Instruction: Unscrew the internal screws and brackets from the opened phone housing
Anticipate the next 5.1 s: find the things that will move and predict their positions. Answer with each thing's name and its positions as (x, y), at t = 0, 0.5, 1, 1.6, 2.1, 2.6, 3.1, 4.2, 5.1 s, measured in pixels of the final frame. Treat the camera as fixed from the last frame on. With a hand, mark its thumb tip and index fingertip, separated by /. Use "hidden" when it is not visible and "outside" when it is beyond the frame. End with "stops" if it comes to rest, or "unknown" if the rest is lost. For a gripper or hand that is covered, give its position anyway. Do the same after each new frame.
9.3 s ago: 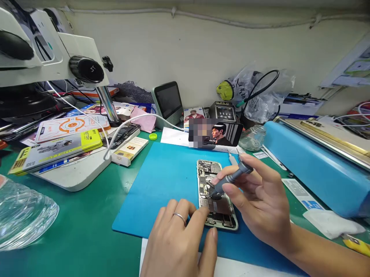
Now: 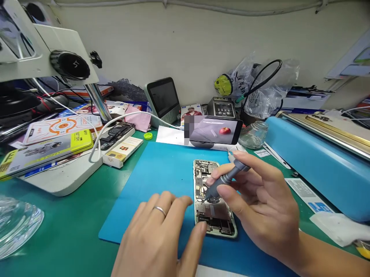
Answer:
grey precision screwdriver: (225, 178) (235, 195) (235, 198) (234, 197) (228, 182) (228, 181) (228, 182) (235, 198) (232, 188)
left hand: (191, 216)/(191, 204) (192, 212)/(201, 210) (194, 210)/(200, 219) (191, 209)/(200, 220) (191, 208)/(198, 213) (192, 207)/(201, 208) (191, 206)/(198, 214) (190, 209)/(199, 221) (193, 209)/(201, 213)
right hand: (219, 185)/(233, 153) (220, 202)/(249, 173) (220, 205)/(251, 175) (218, 201)/(244, 169) (220, 185)/(239, 155) (219, 186)/(237, 156) (220, 187)/(239, 156) (222, 207)/(249, 175) (218, 195)/(241, 162)

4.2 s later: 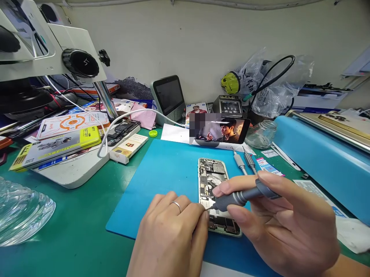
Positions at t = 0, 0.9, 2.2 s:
grey precision screwdriver: (243, 197) (240, 187) (241, 189)
left hand: (195, 207)/(204, 220) (198, 207)/(205, 211) (194, 207)/(204, 213)
right hand: (228, 206)/(260, 173) (224, 194)/(252, 160) (226, 198)/(249, 164)

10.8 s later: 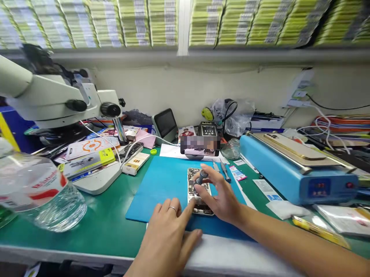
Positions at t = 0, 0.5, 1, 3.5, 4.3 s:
grey precision screwdriver: (201, 178) (227, 179) (224, 163) (241, 171) hidden
left hand: (194, 223)/(195, 198) (201, 229)/(192, 205) (200, 208)/(195, 186) (197, 204)/(194, 186) (197, 204)/(194, 188)
right hand: (196, 187)/(194, 168) (212, 181)/(213, 167) (216, 165)/(220, 155) (230, 162)/(232, 155) unknown

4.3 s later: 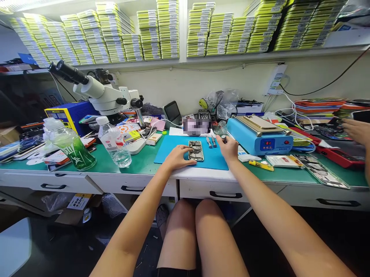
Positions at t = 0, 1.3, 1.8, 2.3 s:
left hand: (194, 158)/(193, 151) (199, 160)/(196, 153) (198, 162)/(196, 155) (181, 155)/(177, 150)

